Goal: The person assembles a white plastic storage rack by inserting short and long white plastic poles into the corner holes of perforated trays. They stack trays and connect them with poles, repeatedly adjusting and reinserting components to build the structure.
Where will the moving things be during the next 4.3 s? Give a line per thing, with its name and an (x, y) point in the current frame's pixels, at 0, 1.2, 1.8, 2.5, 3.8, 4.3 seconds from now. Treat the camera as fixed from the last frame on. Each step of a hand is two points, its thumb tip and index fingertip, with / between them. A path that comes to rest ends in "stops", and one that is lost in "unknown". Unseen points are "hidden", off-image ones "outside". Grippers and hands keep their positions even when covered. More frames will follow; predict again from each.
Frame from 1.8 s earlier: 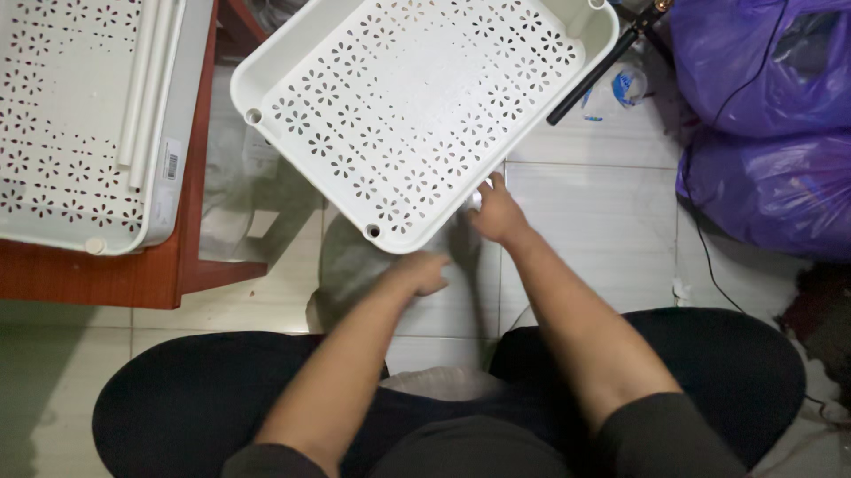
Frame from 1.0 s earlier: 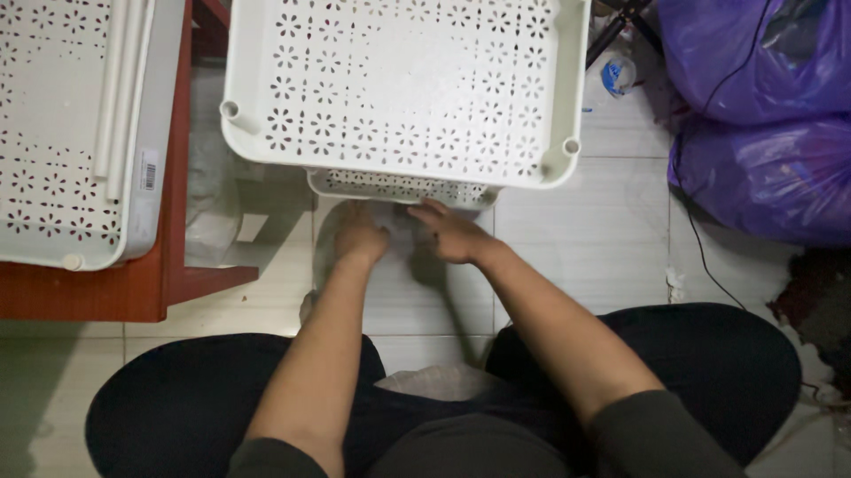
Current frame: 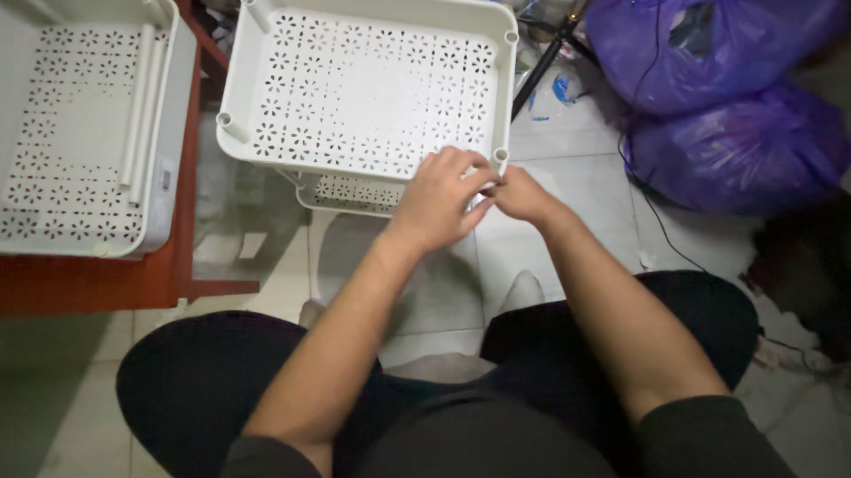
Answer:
white perforated base tray with wheels: (372, 183) (396, 209) (421, 218) stops
left hand: (489, 203)/(494, 181) (457, 219)/(463, 185) (463, 203)/(452, 181) (469, 201)/(455, 174) (474, 196)/(462, 169) (462, 204)/(452, 173)
right hand: (482, 188)/(471, 177) (430, 216)/(423, 203) (428, 210)/(422, 209) (432, 211)/(430, 213) (438, 195)/(431, 195) (432, 212)/(420, 209)

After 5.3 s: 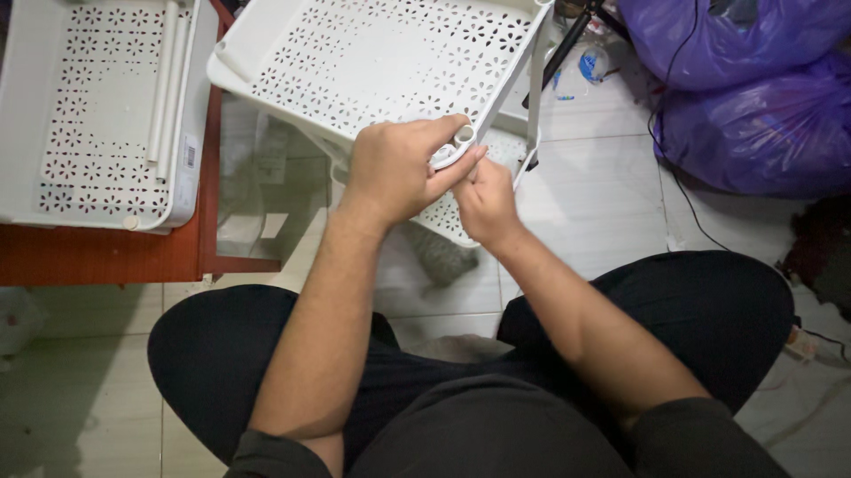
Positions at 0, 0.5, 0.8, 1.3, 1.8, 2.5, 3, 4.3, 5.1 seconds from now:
white perforated plastic tray: (386, 56) (389, 65) (402, 81) (391, 87) (397, 95) (392, 92) (386, 100) (403, 111) (400, 55)
white perforated base tray with wheels: (439, 183) (427, 185) (419, 179) (401, 187) (381, 196) stops
white plastic pole: (536, 93) (536, 93) (524, 169) hidden hidden hidden hidden hidden hidden
left hand: (481, 152)/(467, 125) (463, 175)/(456, 152) (466, 208)/(459, 193) (522, 160)/(525, 126) (516, 169)/(539, 134) (518, 158)/(541, 115) (534, 168)/(551, 118) (325, 140)/(296, 108) (347, 118)/(258, 106)
right hand: (448, 168)/(437, 166) (476, 208)/(470, 173) (517, 136)/(519, 120) (517, 150)/(511, 133) (536, 139)/(503, 142) (532, 128)/(509, 154) (550, 124)/(518, 113) (550, 121)/(529, 108) (551, 100)/(544, 54)

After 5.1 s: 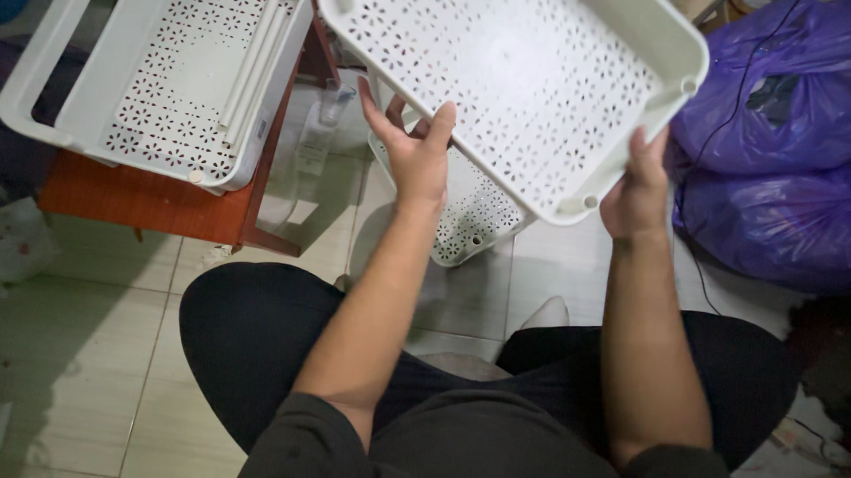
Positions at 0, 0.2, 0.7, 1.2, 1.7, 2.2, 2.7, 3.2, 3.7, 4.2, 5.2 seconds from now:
white perforated plastic tray: (512, 66) (512, 54) (569, 74) (504, 95) (481, 138) (460, 167) (455, 166) (462, 164) (472, 155) (469, 163) (486, 161)
white perforated base tray with wheels: (459, 186) (459, 186) (459, 186) (459, 186) (459, 186) (459, 186) (459, 186) (446, 144) (464, 152) (477, 228) (477, 228)
white plastic pole: (468, 247) (468, 247) (468, 247) (468, 247) (468, 247) (468, 247) (468, 247) (468, 247) (468, 247) (468, 247) (423, 237)
left hand: (450, 111)/(362, 84) (467, 107)/(359, 78) (415, 83)/(398, 54) (398, 132)/(384, 117) (402, 179)/(391, 169) (398, 210)/(384, 200) (351, 225)/(385, 230) (364, 210)/(407, 213) (364, 195)/(399, 185) (372, 199)/(386, 192) (424, 241)/(428, 223)
right hand: (640, 133)/(635, 93) (592, 158)/(606, 99) (701, 123)/(705, 68) (644, 81)/(649, 61) (603, 109)/(586, 112) (566, 137)/(550, 147) (568, 186)/(567, 182) (537, 205)/(538, 206) (512, 229)/(511, 237) (512, 255)/(519, 270) (424, 234)/(426, 212)

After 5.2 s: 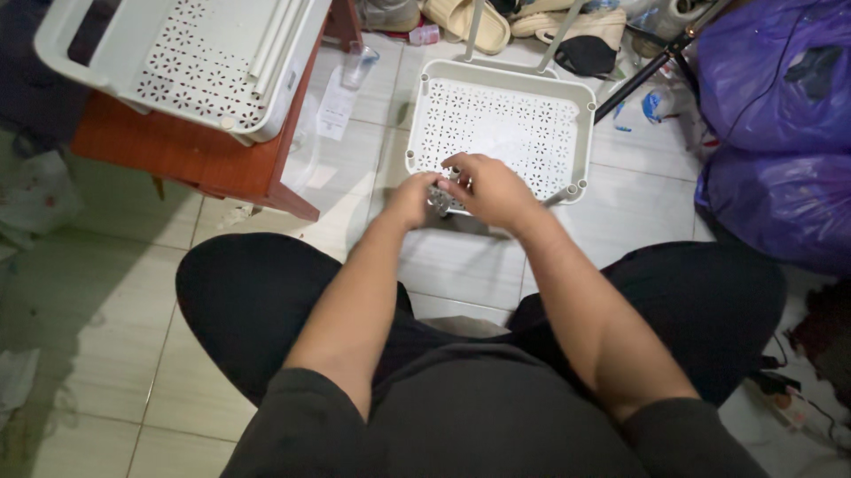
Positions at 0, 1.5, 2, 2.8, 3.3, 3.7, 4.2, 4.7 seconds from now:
white plastic pole: (439, 197) (435, 171) (436, 169) (453, 130) (490, 141) (531, 111) (519, 150) (522, 164)
left hand: (436, 205)/(441, 186) (428, 236)/(437, 194) (430, 232)/(437, 190) (433, 230)/(441, 191) (453, 217)/(456, 204) (488, 148)/(491, 139) (474, 163)/(486, 150) (484, 161)/(492, 152)
right hand: (443, 188)/(445, 167) (453, 154)/(456, 175) (448, 153)/(451, 176) (492, 125)/(505, 144) (509, 110)/(521, 137) (581, 78)/(570, 94) (650, 81)/(609, 93) (647, 82)/(600, 98)

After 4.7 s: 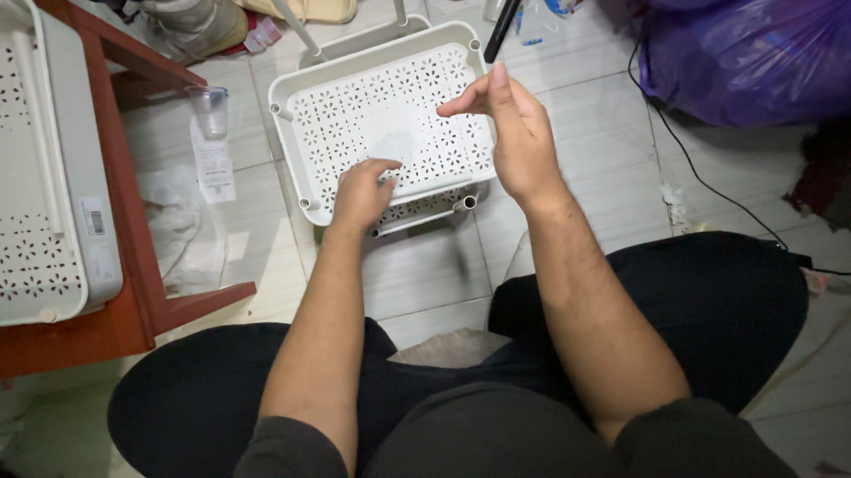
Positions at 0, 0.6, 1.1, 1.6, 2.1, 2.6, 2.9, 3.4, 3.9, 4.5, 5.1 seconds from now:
white perforated plastic tray: (386, 126) (386, 126) (386, 126) (386, 126) (386, 126) (386, 126) (386, 126) (386, 126) (386, 126) (402, 158) (395, 173)
white perforated base tray with wheels: (419, 210) (419, 210) (419, 210) (419, 210) (419, 210) (419, 210) (419, 210) (419, 210) (419, 210) (422, 240) (417, 253)
white plastic pole: (428, 182) (391, 207) stops
white plastic pole: (465, 203) (465, 203) (458, 205) (451, 211) (448, 204) (484, 162) (458, 157) (412, 172) (401, 210) stops
left hand: (393, 183)/(399, 167) (441, 232)/(443, 209) (444, 241)/(450, 203) (443, 256)/(449, 205) (440, 249)/(448, 212) (440, 190)/(419, 172) (418, 182)/(412, 171) (374, 191)/(381, 178) (390, 194)/(395, 182) (425, 237)/(421, 223) (399, 206)/(382, 171)
right hand: (503, 69)/(460, 103) (476, 140)/(451, 166) (479, 174)/(472, 205) (472, 172)/(478, 202) (488, 149)/(492, 187) (590, 97)/(555, 147) (553, 110)/(527, 115) (453, 178)/(460, 159) (446, 211)/(439, 205) (454, 260)/(448, 257) (435, 219)/(434, 214)

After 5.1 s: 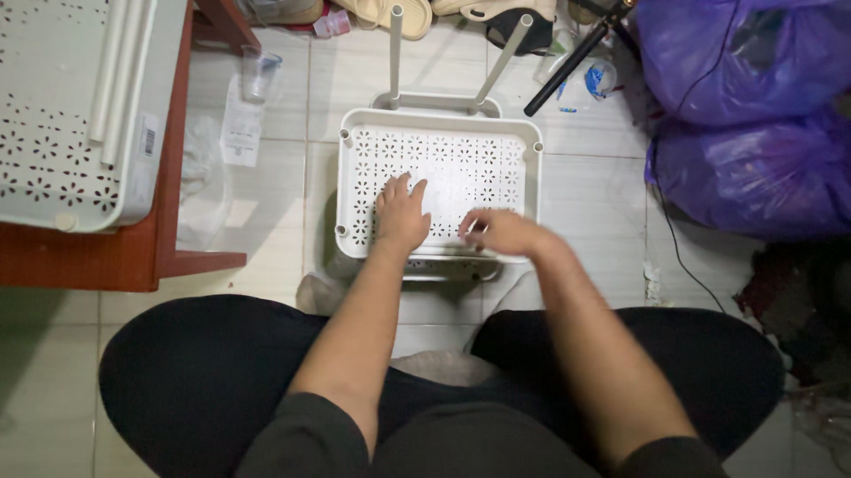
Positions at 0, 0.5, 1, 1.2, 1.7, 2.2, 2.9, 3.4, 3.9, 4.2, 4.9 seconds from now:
white plastic pole: (503, 61) (503, 61) (491, 53) (493, 53) (490, 55) (490, 54) (485, 51) (492, 30) (472, 88) (459, 160) (461, 196)
left hand: (430, 216)/(423, 180) (448, 234)/(431, 182) unknown
right hand: (468, 240)/(465, 234) (514, 79)/(533, 47) (509, 52)/(523, 50) (512, 55)/(523, 52) (515, 64)/(514, 57) (514, 56)/(525, 45) (510, 63)/(520, 44) (525, 38)/(530, 23) (511, 65)/(519, 52) (492, 143)/(493, 133) (507, 176)/(506, 175)

